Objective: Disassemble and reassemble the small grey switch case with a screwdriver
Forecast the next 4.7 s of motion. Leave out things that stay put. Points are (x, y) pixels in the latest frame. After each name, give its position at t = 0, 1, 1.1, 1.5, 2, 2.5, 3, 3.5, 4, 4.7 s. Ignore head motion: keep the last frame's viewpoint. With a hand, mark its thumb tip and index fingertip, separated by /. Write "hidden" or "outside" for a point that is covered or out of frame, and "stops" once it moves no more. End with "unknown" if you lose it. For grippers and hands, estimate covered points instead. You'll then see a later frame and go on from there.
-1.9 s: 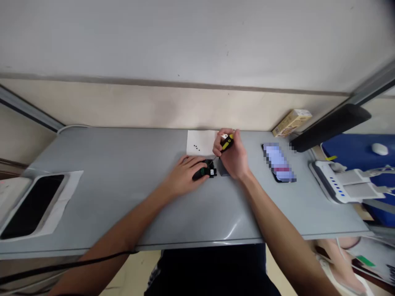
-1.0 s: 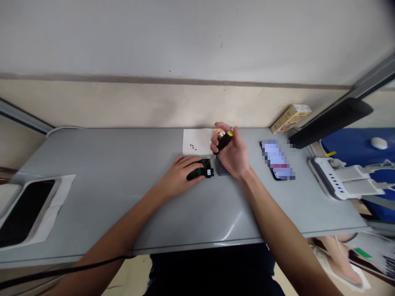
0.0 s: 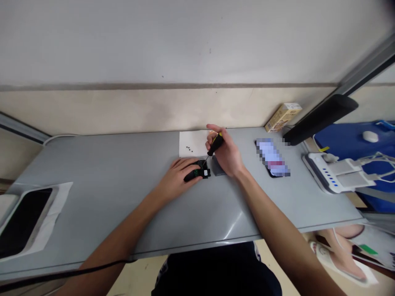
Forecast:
black and yellow screwdriver: (215, 146) (223, 137) (222, 137) (210, 143) (209, 145) (209, 145) (205, 147) stops
left hand: (200, 177)/(202, 170) (187, 167)/(194, 166) (185, 165)/(191, 164) (188, 163)/(189, 160) (183, 160)/(186, 159) (183, 160)/(184, 154) (178, 160)/(184, 162) (178, 161)/(183, 162) (181, 164)/(187, 164) (181, 164)/(186, 164)
right hand: (228, 128)/(213, 134) (232, 127)/(228, 131) (234, 126)/(228, 131) (223, 129)/(214, 137) (223, 132)/(214, 138) (222, 133)/(215, 138) (215, 137)/(209, 139) (213, 138)/(208, 141) stops

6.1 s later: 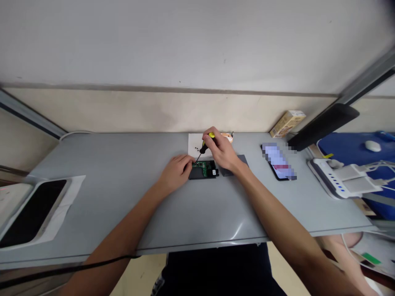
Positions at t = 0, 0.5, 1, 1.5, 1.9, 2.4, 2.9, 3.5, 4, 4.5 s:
black and yellow screwdriver: (204, 147) (208, 147) (209, 146) (211, 146) (209, 146) (211, 147) (211, 149) (249, 139) (244, 161) (219, 170)
grey vented switch cover: (233, 166) (233, 166) (233, 166) (233, 166) (233, 166) (233, 166) (233, 166) (233, 166) (233, 164) (213, 172)
left hand: (191, 163)/(196, 164) (191, 163)/(196, 164) (193, 165)/(198, 166) (194, 165)/(198, 165) (194, 165)/(198, 165) (193, 165)/(199, 165) (194, 165)/(199, 165) (200, 177)/(201, 157) (198, 182)/(200, 160) (203, 182)/(204, 156)
right hand: (205, 136)/(204, 141) (208, 132)/(210, 136) (210, 130)/(210, 138) (213, 129)/(213, 138) (214, 127)/(212, 135) (212, 131)/(215, 136) (210, 133)/(213, 139) (237, 138)/(231, 136) (236, 169)/(230, 161) (217, 181)/(209, 165)

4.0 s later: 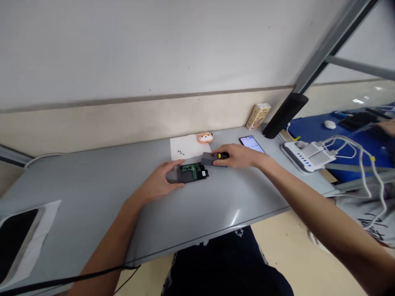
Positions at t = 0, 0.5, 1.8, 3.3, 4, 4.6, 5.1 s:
black and yellow screwdriver: (223, 155) (202, 168) (199, 163) (204, 147) (213, 147) stops
grey vented switch cover: (211, 160) (194, 170) (198, 172) (195, 165) stops
left hand: (184, 184)/(183, 162) (189, 183)/(187, 158) (192, 185)/(190, 168) (183, 168)/(184, 165) (183, 168)/(187, 163) (186, 172)/(188, 166) (186, 172)/(188, 166)
right hand: (215, 165)/(211, 158) (201, 179)/(191, 166) (204, 145)/(191, 152) (212, 138)/(204, 146) (221, 135)/(215, 144) (218, 138)/(213, 147) (219, 138)/(213, 147)

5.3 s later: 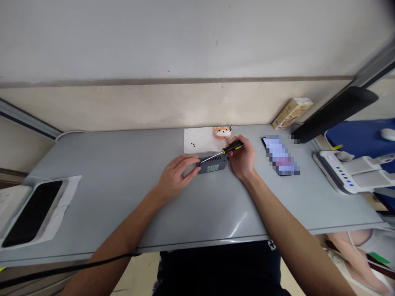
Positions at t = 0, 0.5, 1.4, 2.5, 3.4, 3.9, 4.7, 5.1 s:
black and yellow screwdriver: (229, 148) (229, 148) (217, 145) (244, 144) (245, 144) (219, 141) (235, 137) (240, 136)
left hand: (198, 169)/(199, 162) (198, 169)/(199, 163) (196, 168)/(199, 168) (210, 161)/(214, 161) (211, 163)/(219, 161) (211, 165)/(220, 163) (201, 159)/(200, 156) (204, 182)/(208, 156)
right hand: (240, 134)/(232, 145) (240, 134)/(231, 145) (226, 136)/(218, 142) (254, 129)/(248, 140) (257, 127)/(249, 140) (227, 136)/(221, 139) (251, 129)/(239, 134) (255, 128)/(245, 134)

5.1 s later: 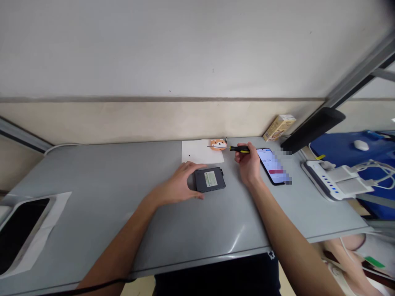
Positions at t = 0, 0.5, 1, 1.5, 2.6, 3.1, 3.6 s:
black and yellow screwdriver: (236, 149) (238, 154) (226, 159) (225, 160) (213, 155) (227, 152) (240, 157)
left hand: (203, 195)/(207, 168) (198, 169)/(200, 174) (190, 168)/(196, 169) (189, 173)/(197, 171) (190, 173)/(200, 172) (196, 178)/(205, 175) (204, 177)/(211, 171)
right hand: (249, 142)/(240, 146) (249, 144)/(243, 150) (236, 149)/(229, 154) (235, 150)/(229, 155) (222, 152)/(214, 153) (240, 143)/(228, 149) (249, 144)/(244, 153)

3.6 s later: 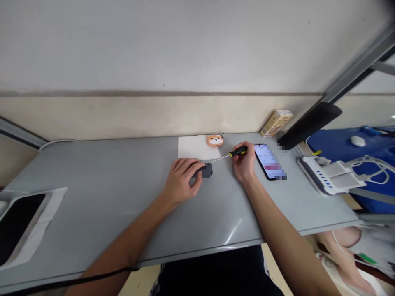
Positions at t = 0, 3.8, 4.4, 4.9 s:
black and yellow screwdriver: (235, 153) (239, 149) (242, 149) (231, 150)
right hand: (245, 140)/(239, 149) (250, 140)/(245, 146) (252, 141)/(249, 145) (241, 140)/(234, 146)

